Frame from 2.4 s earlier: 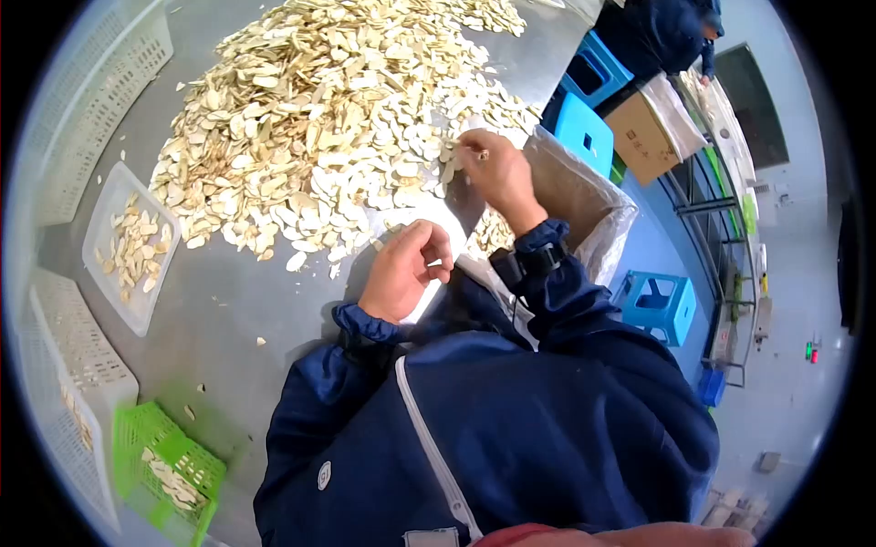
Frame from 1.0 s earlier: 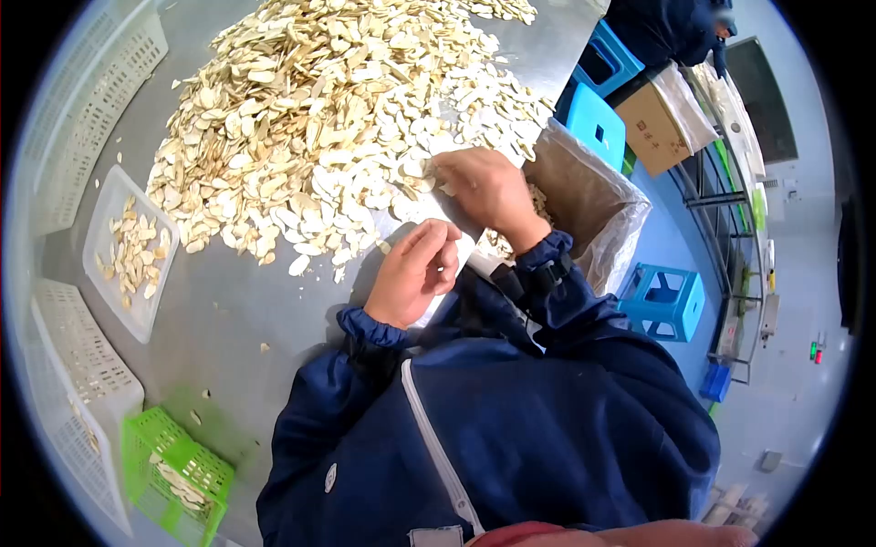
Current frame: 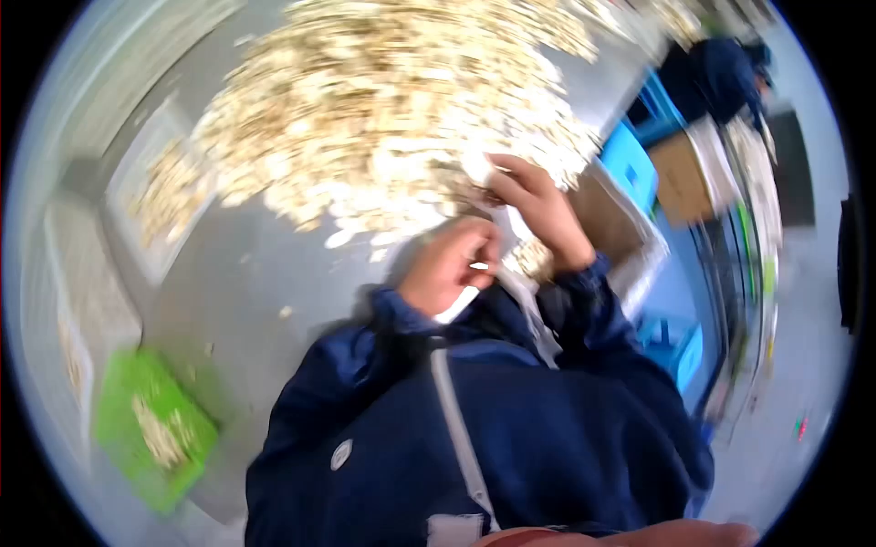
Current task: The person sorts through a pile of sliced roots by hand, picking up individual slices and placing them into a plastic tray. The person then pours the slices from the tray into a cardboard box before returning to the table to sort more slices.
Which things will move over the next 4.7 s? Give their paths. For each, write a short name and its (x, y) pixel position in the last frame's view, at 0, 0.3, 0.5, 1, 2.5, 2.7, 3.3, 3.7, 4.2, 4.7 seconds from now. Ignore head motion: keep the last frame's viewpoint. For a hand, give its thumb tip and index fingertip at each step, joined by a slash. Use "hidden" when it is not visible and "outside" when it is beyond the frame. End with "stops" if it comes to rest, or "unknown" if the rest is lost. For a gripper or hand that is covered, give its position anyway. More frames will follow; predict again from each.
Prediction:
large pale root slice: (478, 167) (305, 300) (151, 460) hidden hidden hidden hidden hidden hidden hidden
left hand: (484, 234)/(497, 242) (487, 239)/(497, 244) (489, 242)/(497, 251) (483, 230)/(487, 257) (496, 245)/(484, 275) (497, 244)/(486, 273) (492, 236)/(486, 263) (487, 228)/(495, 255) (488, 229)/(498, 251) (496, 242)/(506, 256)
right hand: (495, 176)/(485, 162) (317, 296)/(305, 279) (197, 433)/(153, 402) (506, 208)/(500, 186) (533, 219)/(520, 203) (506, 176)/(499, 166) (465, 134)/(473, 134) (516, 151)/(509, 149) (512, 164)/(502, 145) (406, 206)/(404, 198)

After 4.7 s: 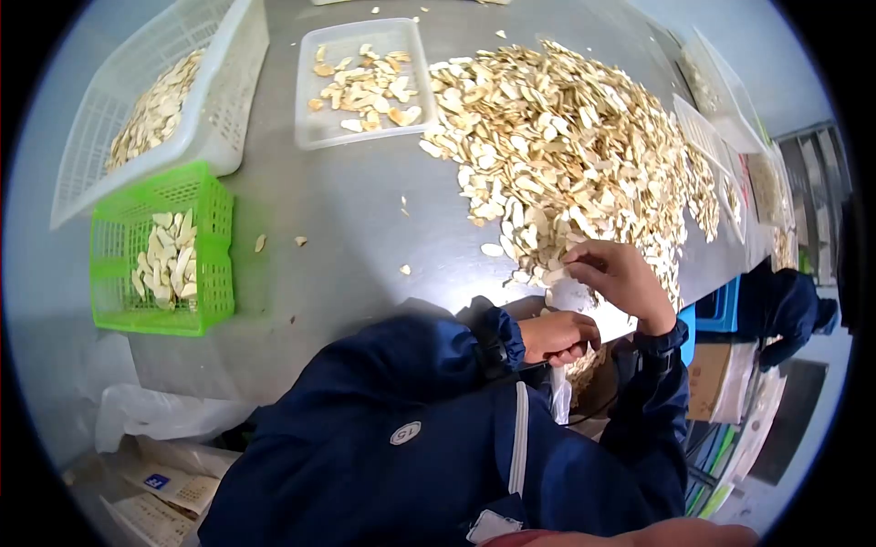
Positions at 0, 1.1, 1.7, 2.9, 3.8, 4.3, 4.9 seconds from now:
left hand: (598, 335)/(597, 348) (600, 329)/(596, 345) (596, 339)/(589, 353) (597, 287)/(591, 294) (602, 351)/(594, 360) (602, 342)/(593, 351) (600, 329)/(590, 344)
right hand: (576, 268)/(574, 261) (615, 295)/(625, 274) (622, 256)/(622, 235) (607, 297)/(605, 277) (628, 288)/(629, 278) (598, 248)/(603, 236) (554, 144)/(547, 115)

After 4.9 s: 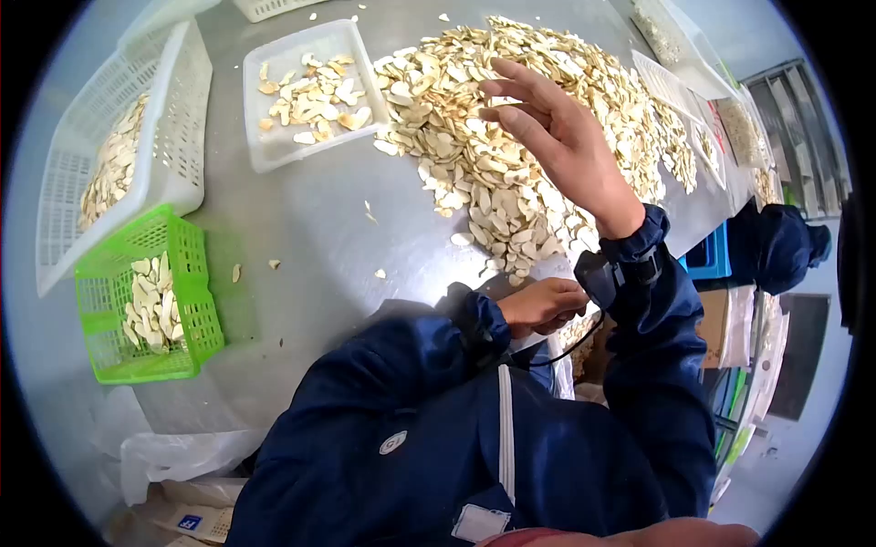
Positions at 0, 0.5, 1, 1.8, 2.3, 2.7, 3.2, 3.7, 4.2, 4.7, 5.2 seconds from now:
handful of pale root slices: hidden hidden hidden (558, 303) (561, 331) (560, 308) (555, 309) (563, 319) hidden hidden hidden
left hand: (588, 301)/(580, 318) (587, 353)/(566, 364) (584, 359)/(562, 367) (576, 259)/(589, 306) (585, 328)/(587, 330) (579, 277)/(590, 301) (574, 275)/(583, 296) (582, 307)/(586, 310) (583, 310)/(588, 308) (584, 310)/(586, 317) (582, 310)/(584, 317)
right hand: (504, 124)/(494, 94) (596, 275)/(595, 262) (583, 252)/(580, 236) (594, 264)/(591, 253) (572, 257)/(575, 243) (610, 274)/(606, 264) (612, 269)/(606, 260) (603, 254)/(605, 242) (618, 241)/(616, 225) (615, 277)/(620, 258) (601, 277)/(607, 264)

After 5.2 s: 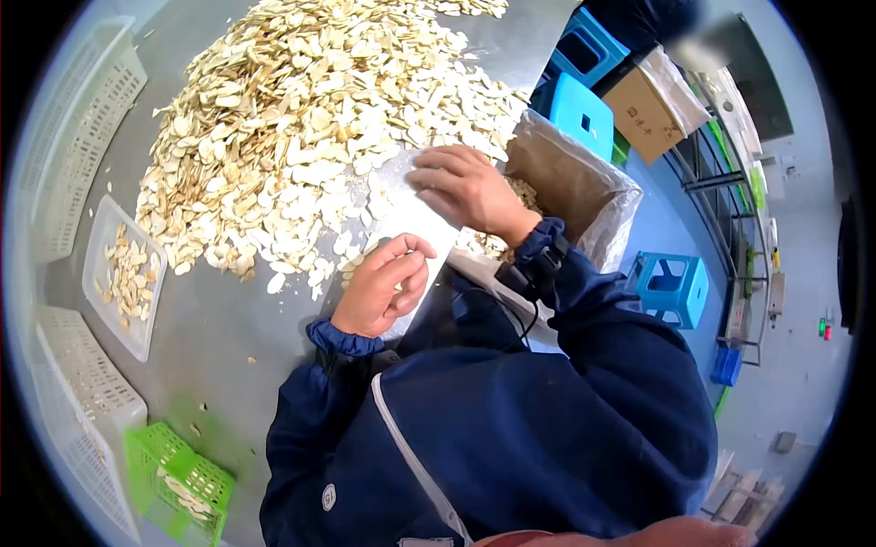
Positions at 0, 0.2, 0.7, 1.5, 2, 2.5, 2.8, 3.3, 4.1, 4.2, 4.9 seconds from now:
small oval root slice: hidden hidden hidden hidden hidden hidden hidden hidden (443, 148) (425, 200) hidden
left hand: (419, 254)/(431, 256) (420, 254)/(431, 256) (420, 254)/(432, 255) (422, 254)/(434, 255) (422, 254)/(433, 254) (420, 252)/(432, 253) (419, 251)/(431, 253) (420, 252)/(431, 252) (395, 229)/(426, 240) (386, 222)/(424, 232) (403, 240)/(422, 245)
right hand: (428, 194)/(420, 178) (502, 168)/(493, 156) (493, 160)/(490, 144) (486, 156)/(479, 145) (447, 136)/(436, 122) (424, 155)/(413, 139) (416, 162)/(412, 139) (423, 148)/(413, 129) (442, 157)/(443, 150) (430, 179)/(427, 173) (422, 154)/(424, 152)

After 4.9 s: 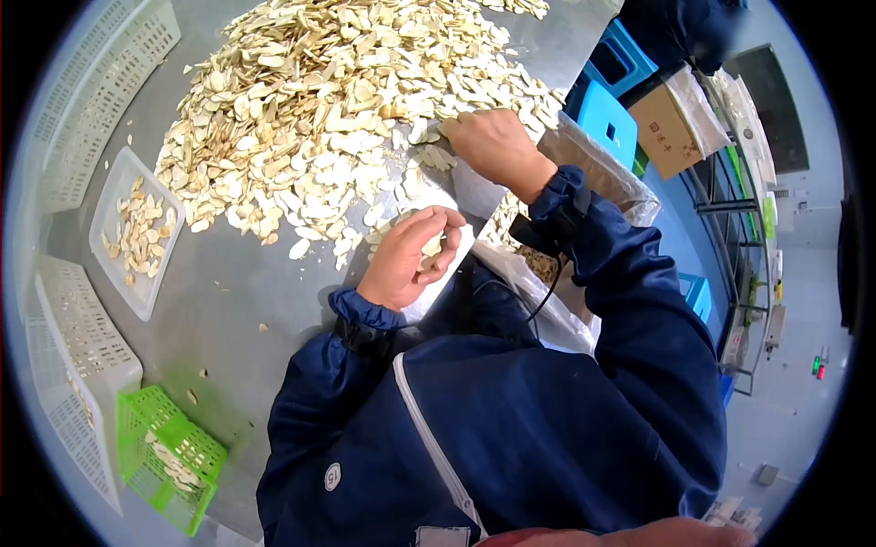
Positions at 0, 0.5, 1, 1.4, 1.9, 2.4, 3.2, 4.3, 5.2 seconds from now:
left hand: (439, 216)/(457, 224) (439, 215)/(458, 222) (439, 215)/(458, 224) (442, 218)/(459, 225) (440, 217)/(459, 224) (441, 217)/(459, 224) (420, 196)/(459, 215) (445, 222)/(456, 223) (415, 193)/(458, 208)
right hand: (462, 138)/(463, 136) (466, 130)/(469, 123) (513, 130)/(513, 121) (498, 173)/(506, 136) (513, 170)/(508, 153) (512, 160)/(511, 151) (490, 173)/(481, 168) (441, 149)/(440, 139) (464, 158)/(457, 155)

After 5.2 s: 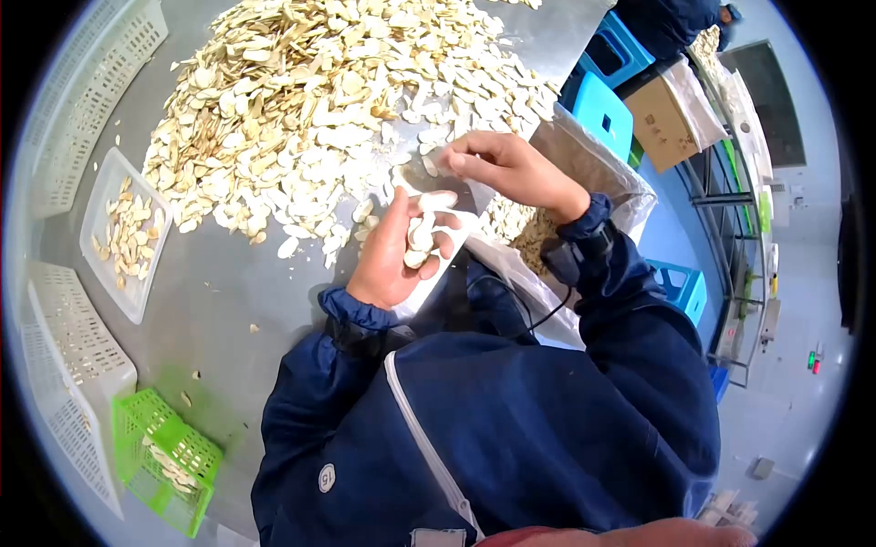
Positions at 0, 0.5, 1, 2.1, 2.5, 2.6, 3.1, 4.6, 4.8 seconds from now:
left hand: (405, 189)/(450, 204) (427, 206)/(452, 212) (427, 204)/(452, 211) (404, 190)/(448, 202) (422, 201)/(450, 208) (424, 202)/(450, 209) (433, 212)/(451, 212) stops
right hand: (455, 152)/(448, 149) (471, 136)/(466, 129) (450, 135)/(449, 123) (476, 167)/(456, 149) (450, 156)/(447, 126) (477, 162)/(473, 140) (477, 102)/(478, 83) (499, 124)/(496, 114) (486, 128)/(482, 113)

